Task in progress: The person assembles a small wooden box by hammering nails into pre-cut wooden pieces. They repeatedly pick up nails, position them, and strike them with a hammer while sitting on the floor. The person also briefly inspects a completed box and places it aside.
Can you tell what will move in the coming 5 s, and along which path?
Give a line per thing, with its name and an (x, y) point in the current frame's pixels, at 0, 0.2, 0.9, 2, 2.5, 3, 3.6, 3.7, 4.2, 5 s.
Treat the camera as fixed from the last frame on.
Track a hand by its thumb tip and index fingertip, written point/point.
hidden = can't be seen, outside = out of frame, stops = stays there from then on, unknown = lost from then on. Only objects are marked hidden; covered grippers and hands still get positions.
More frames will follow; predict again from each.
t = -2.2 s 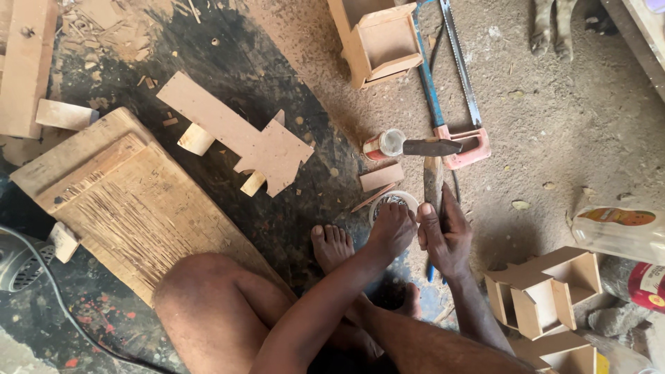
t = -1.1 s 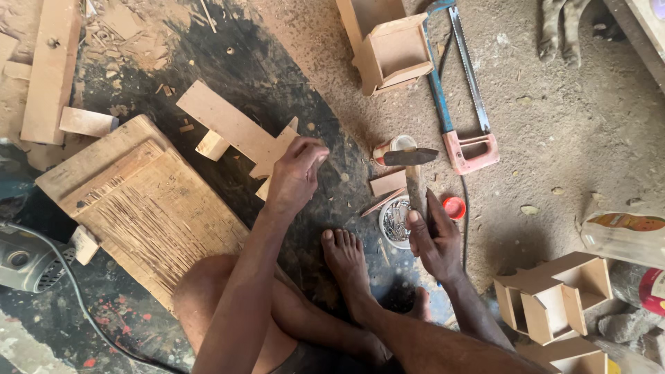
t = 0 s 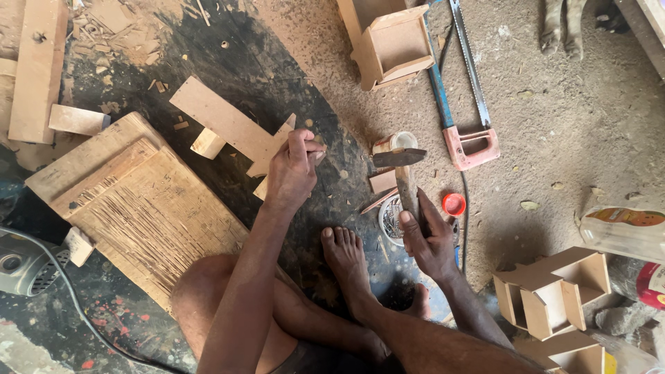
hammer with wooden handle: (405, 183) (402, 183) (367, 173) (356, 171) (356, 170) (363, 171) (355, 170) (362, 167) (351, 171) (366, 169)
left hand: (314, 150)/(310, 137) (314, 150)/(309, 137) (324, 150)/(313, 139) (327, 151)/(315, 137) (327, 150)/(315, 136) (322, 153)/(315, 136) (315, 155)/(305, 119) stops
right hand: (405, 218)/(417, 189) (402, 219)/(413, 190) (372, 200)/(384, 166) (370, 196)/(377, 163) (372, 196)/(380, 163) (371, 198)/(383, 165) (367, 200)/(374, 165) (369, 196)/(379, 162) stops

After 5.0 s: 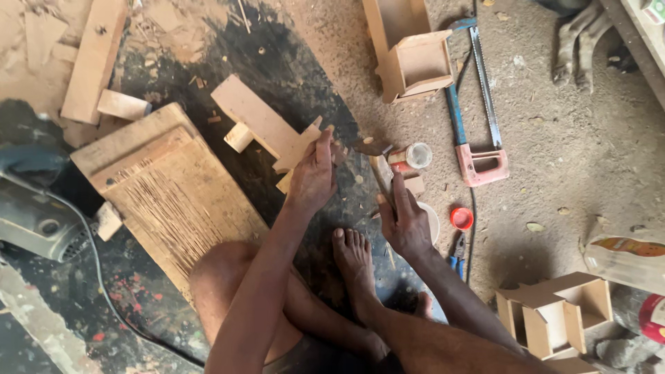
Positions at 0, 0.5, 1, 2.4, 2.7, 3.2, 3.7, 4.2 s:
hammer with wooden handle: (382, 173) (375, 169) (382, 197) (373, 229) stops
partly assembled cross-shaped wooden box: (274, 131) (274, 131) (271, 131) (299, 122) (299, 124) stops
left hand: (330, 165)/(327, 120) (330, 165)/(327, 121) (343, 166)/(318, 118) (297, 187)/(261, 133) (293, 187)/(269, 136) (258, 191)/(255, 146) (251, 184)/(253, 145) (255, 182)/(256, 145)
right hand: (378, 200)/(390, 169) (375, 200)/(386, 170) (383, 218)/(392, 198) (316, 171)/(343, 127) (314, 177)/(340, 134) (418, 211)/(447, 192) (406, 220)/(436, 186) (408, 220)/(429, 188)

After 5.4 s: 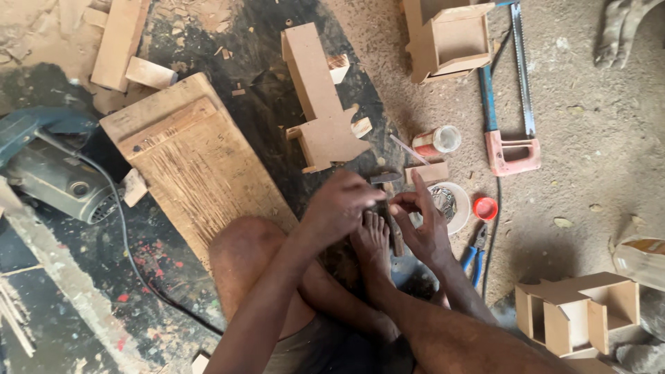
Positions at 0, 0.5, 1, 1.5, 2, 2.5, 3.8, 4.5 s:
hammer with wooden handle: (392, 210) (388, 190) (385, 205) (384, 202) (386, 202) (390, 201) (394, 200) (391, 195)
left hand: (372, 202)/(382, 195) (395, 204)/(395, 193) (425, 222)/(424, 223) (421, 214)/(424, 208) (440, 220)/(446, 211) (320, 163)/(323, 157) (321, 165)/(316, 150) (323, 163)/(319, 153)
right hand: (394, 211)/(416, 173) (379, 235)/(385, 219) (374, 249)/(377, 246) (376, 253)/(378, 247) (385, 243)/(386, 233) (383, 223)/(401, 192) (395, 220)/(393, 224) (394, 225)/(397, 203)

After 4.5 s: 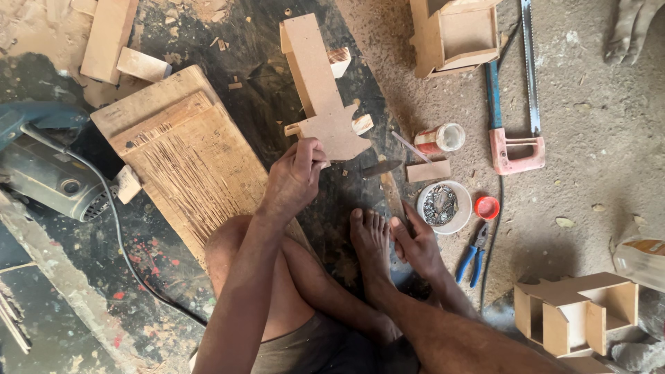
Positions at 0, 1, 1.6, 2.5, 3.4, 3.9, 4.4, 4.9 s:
hammer with wooden handle: (392, 193) (374, 180) (365, 178) (371, 179) (376, 180) (365, 176) (376, 179) (367, 176)
right hand: (394, 223)/(397, 200) (381, 209)/(390, 178) (381, 209)/(389, 178) (378, 210)/(386, 179) (382, 209)/(394, 179) stops

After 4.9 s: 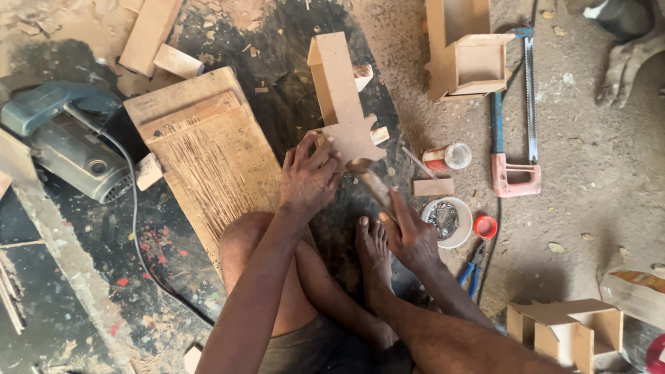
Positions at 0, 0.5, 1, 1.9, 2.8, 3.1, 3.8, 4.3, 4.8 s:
hammer with wooden handle: (374, 187) (371, 188) (376, 189) (386, 193) (348, 232) (351, 232) (369, 239) (365, 226) (367, 229)
left hand: (335, 170)/(336, 159) (338, 168)/(336, 158) (337, 165)/(334, 160) (330, 176)/(333, 157) (422, 235)/(421, 236) (424, 238)/(426, 234) (385, 207)/(404, 202) (329, 166)/(331, 157) (326, 166)/(327, 153)
right hand: (384, 216)/(396, 190) (383, 218)/(391, 189) (383, 216)/(393, 187) (389, 226)/(404, 197) (361, 271)/(359, 252) (356, 265)/(355, 246) (365, 252)/(368, 231) (366, 251)/(373, 227) (367, 252)/(375, 227)

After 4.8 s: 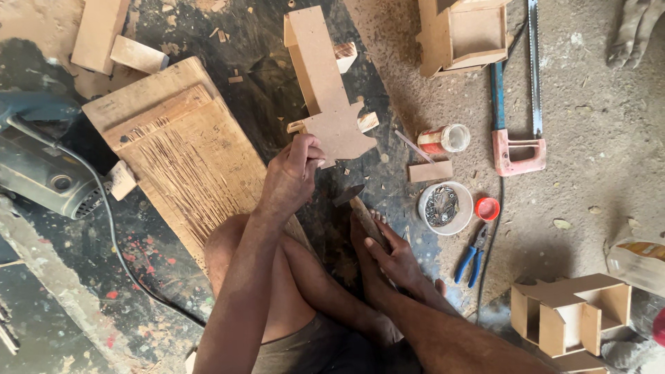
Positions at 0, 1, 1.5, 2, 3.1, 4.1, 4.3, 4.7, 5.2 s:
hammer with wooden handle: (364, 216) (371, 211) (375, 183) (380, 178) (366, 181) (377, 182) (378, 183) (367, 176) (375, 176)
left hand: (314, 157)/(314, 143) (322, 158)/(315, 147) (329, 162)/(317, 147) (329, 163)/(319, 149) (325, 163)/(318, 149) (331, 175)/(332, 134) (335, 170)/(336, 136) (335, 164)/(339, 130) (335, 165)/(340, 130)
right hand: (366, 241)/(372, 213) (380, 240)/(383, 215) (382, 214)/(395, 183) (386, 210)/(398, 179) (383, 213)/(391, 182) (385, 216)/(398, 185) (385, 214)/(396, 184) (383, 208)/(390, 177) (386, 207)/(397, 178)

